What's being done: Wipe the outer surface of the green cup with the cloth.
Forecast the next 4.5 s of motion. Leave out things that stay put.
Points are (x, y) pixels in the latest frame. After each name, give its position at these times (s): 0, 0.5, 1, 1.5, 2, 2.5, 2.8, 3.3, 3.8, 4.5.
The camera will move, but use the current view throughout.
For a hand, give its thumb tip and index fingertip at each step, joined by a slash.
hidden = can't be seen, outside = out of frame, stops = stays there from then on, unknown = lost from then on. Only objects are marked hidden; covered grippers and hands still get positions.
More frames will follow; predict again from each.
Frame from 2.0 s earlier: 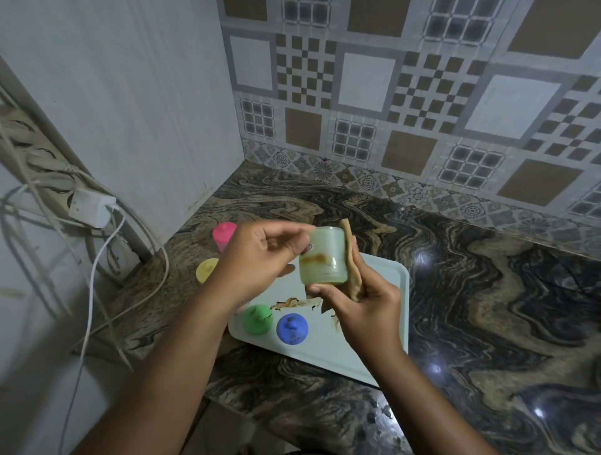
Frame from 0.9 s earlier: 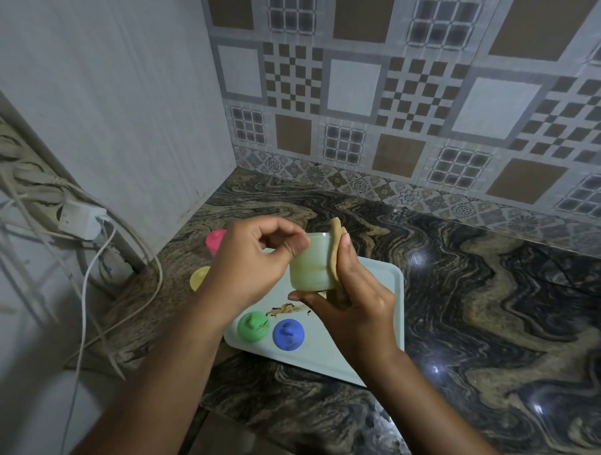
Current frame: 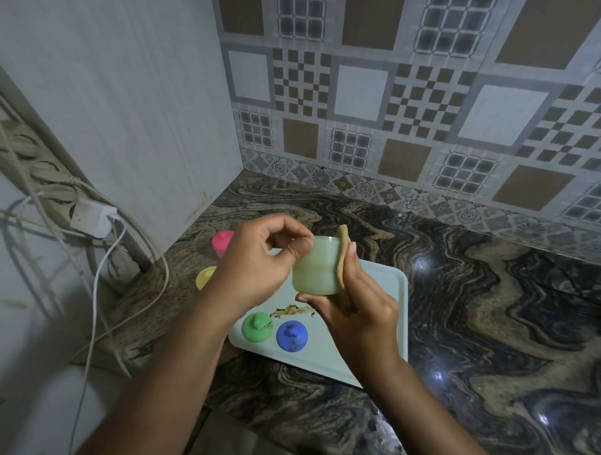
pale green plastic cup: (316, 265) (323, 267) (321, 266) (320, 262) (317, 263) (317, 259) (320, 259) (318, 251) (316, 256) (325, 253)
tan cloth: (343, 263) (348, 264) (344, 263) (346, 259) (342, 260) (341, 257) (348, 262) (349, 262) (337, 264) (355, 266)
left hand: (313, 241)/(314, 239) (321, 242)/(320, 242) (321, 240)/(319, 241) (311, 240)/(312, 240) (313, 237)/(315, 239) (319, 235)/(314, 236) (311, 234)/(317, 232) (295, 229)/(307, 210) (309, 232)/(315, 232) (316, 227)/(317, 214)
right hand: (302, 292)/(347, 245) (306, 295)/(352, 247) (303, 293)/(350, 243) (301, 293)/(352, 240) (301, 292)/(350, 239) (304, 292)/(345, 238) (309, 289)/(353, 236) (312, 281)/(355, 229) (304, 286)/(342, 242) (316, 284)/(359, 236)

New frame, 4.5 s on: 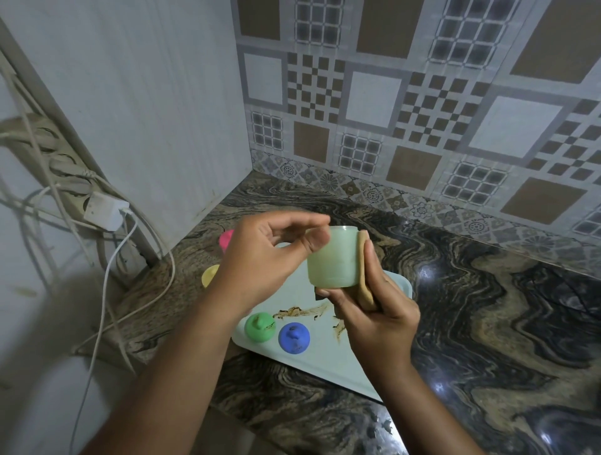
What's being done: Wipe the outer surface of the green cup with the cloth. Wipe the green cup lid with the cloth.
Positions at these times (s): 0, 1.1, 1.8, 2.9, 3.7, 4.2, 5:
pale green plastic cup: (333, 256) (337, 254) (324, 254) (277, 241) (271, 219) (273, 219) (264, 228)
tan cloth: (362, 270) (368, 267) (343, 265) (323, 246) (305, 214) (300, 215) (294, 325)
left hand: (325, 230)/(327, 217) (316, 231)/(327, 230) (322, 232)/(327, 233) (279, 246)/(281, 245) (271, 228)/(268, 228) (276, 224)/(267, 219) (264, 323)/(263, 312)
right hand: (323, 286)/(367, 241) (322, 285)/(376, 235) (311, 282)/(348, 234) (325, 257)/(324, 235) (309, 230)/(300, 214) (299, 228)/(299, 214) (288, 319)/(285, 310)

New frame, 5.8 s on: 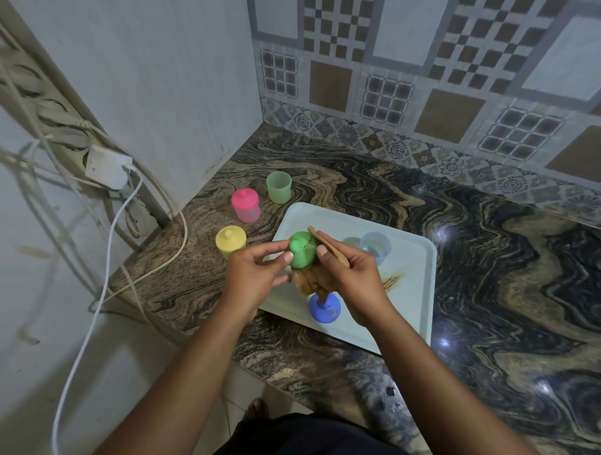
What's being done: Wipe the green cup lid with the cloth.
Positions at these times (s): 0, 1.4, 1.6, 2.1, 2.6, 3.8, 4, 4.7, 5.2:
tan cloth: (319, 267) (326, 251) (324, 256) (330, 254) (325, 260) (319, 256) (318, 240) (325, 237) (328, 254)
green cup lid: (302, 250) (305, 256) (297, 240) (308, 245) (302, 234) (293, 234) (296, 235) (298, 232) (309, 239)
left hand: (291, 255)/(289, 242) (304, 253)/(305, 237) (292, 238)/(288, 225) (297, 249)/(301, 225) (303, 243)/(292, 217) (292, 242)/(278, 218) (291, 243)/(288, 217) (299, 241)/(286, 217) (309, 244)/(297, 215)
right hand: (321, 248)/(314, 232) (323, 238)/(314, 229) (329, 239)/(323, 223) (333, 243)/(327, 227) (328, 245)/(319, 227) (326, 245)/(320, 228) (320, 252)/(315, 232) (322, 251)/(319, 230) (331, 234)/(324, 218)

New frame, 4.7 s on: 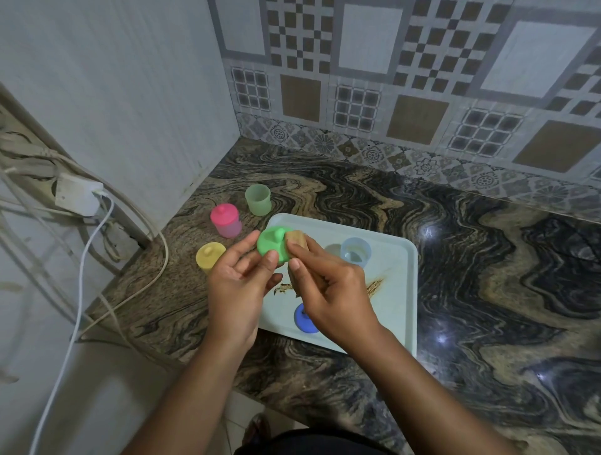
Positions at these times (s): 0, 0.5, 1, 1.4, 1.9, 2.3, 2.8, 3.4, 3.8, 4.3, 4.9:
tan cloth: (298, 249) (304, 265) (304, 240) (307, 260) (303, 244) (310, 248) (301, 241) (300, 260) (307, 255) (303, 238) (306, 239)
green cup lid: (274, 245) (285, 251) (292, 259) (288, 245) (283, 250) (292, 256) (279, 246) (282, 243) (290, 252) (288, 256) (287, 258)
left hand: (273, 255)/(260, 232) (283, 257)/(270, 229) (278, 260)/(282, 238) (279, 251)/(273, 232) (278, 261)/(272, 233) (276, 264)/(278, 235) (275, 251)/(267, 229) (282, 254)/(270, 228) (282, 260)/(280, 231) (274, 259)/(279, 234) (288, 261)/(279, 229)
right hand: (296, 263)/(291, 243) (304, 245)/(297, 230) (311, 248)/(301, 232) (317, 238)/(310, 240) (305, 262)/(303, 238) (314, 249)/(306, 233) (302, 264)/(297, 241) (307, 249)/(299, 233) (312, 249)/(305, 234) (305, 256)/(297, 238) (308, 259)/(299, 239)

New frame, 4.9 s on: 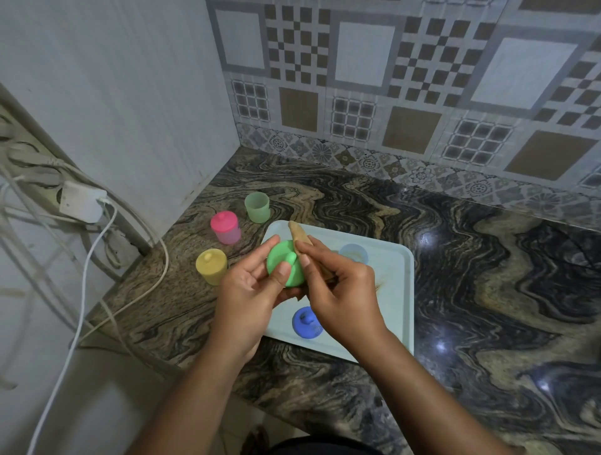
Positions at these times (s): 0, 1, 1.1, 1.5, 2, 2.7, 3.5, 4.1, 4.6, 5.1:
tan cloth: (303, 244) (305, 250) (301, 249) (302, 243) (304, 259) (299, 258) (305, 253) (292, 196) (283, 179) (288, 176)
green cup lid: (285, 263) (281, 251) (278, 249) (284, 255) (284, 255) (278, 250) (290, 268) (245, 210) (254, 192) (260, 196)
left hand: (286, 266)/(277, 235) (279, 263)/(278, 250) (278, 264)/(278, 251) (277, 266)/(277, 256) (270, 257)/(268, 240) (274, 257)/(266, 235) (280, 268)/(290, 251) (242, 209)/(238, 202) (251, 190)/(248, 186) (257, 192)/(256, 191)
right hand: (305, 263)/(296, 244) (302, 255)/(299, 245) (298, 259)/(295, 250) (304, 246)/(299, 235) (307, 248)/(304, 239) (302, 257)/(297, 239) (307, 253)/(302, 239) (296, 219)/(289, 203) (279, 189)/(274, 187) (287, 187)/(281, 180)

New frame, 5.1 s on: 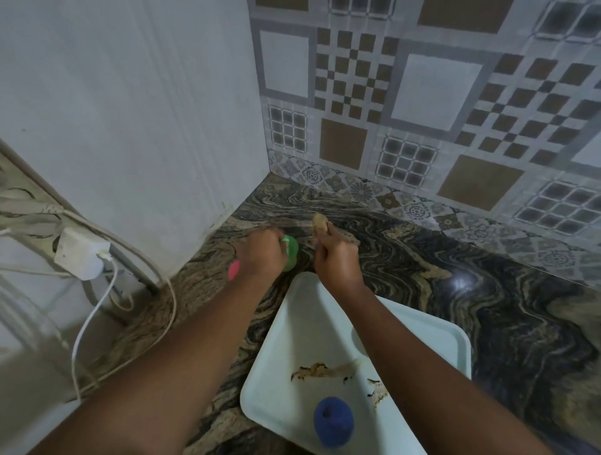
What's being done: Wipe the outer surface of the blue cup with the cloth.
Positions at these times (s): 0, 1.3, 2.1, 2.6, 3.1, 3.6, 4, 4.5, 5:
tan cloth: (324, 228) (406, 298) (437, 381) (432, 375) (464, 383) (461, 375) (457, 397) (464, 406) (465, 402)
pale blue plastic cup: (417, 389) (417, 389) (414, 369) (447, 434) outside outside outside outside outside
left hand: (285, 240)/(283, 237) (368, 283)/(368, 263) (385, 357)/(388, 353) (402, 352)/(406, 350) (394, 337)/(412, 334) (409, 341)/(416, 332) (423, 347)/(429, 332) (432, 365)/(434, 364) (443, 364)/(438, 354)
right hand: (321, 241)/(315, 231) (423, 285)/(411, 273) (444, 379)/(435, 361) (446, 375)/(431, 349) (386, 413)/(458, 335) (375, 416)/(450, 340) (379, 422)/(466, 349) (374, 426)/(470, 350) (379, 427)/(460, 353)

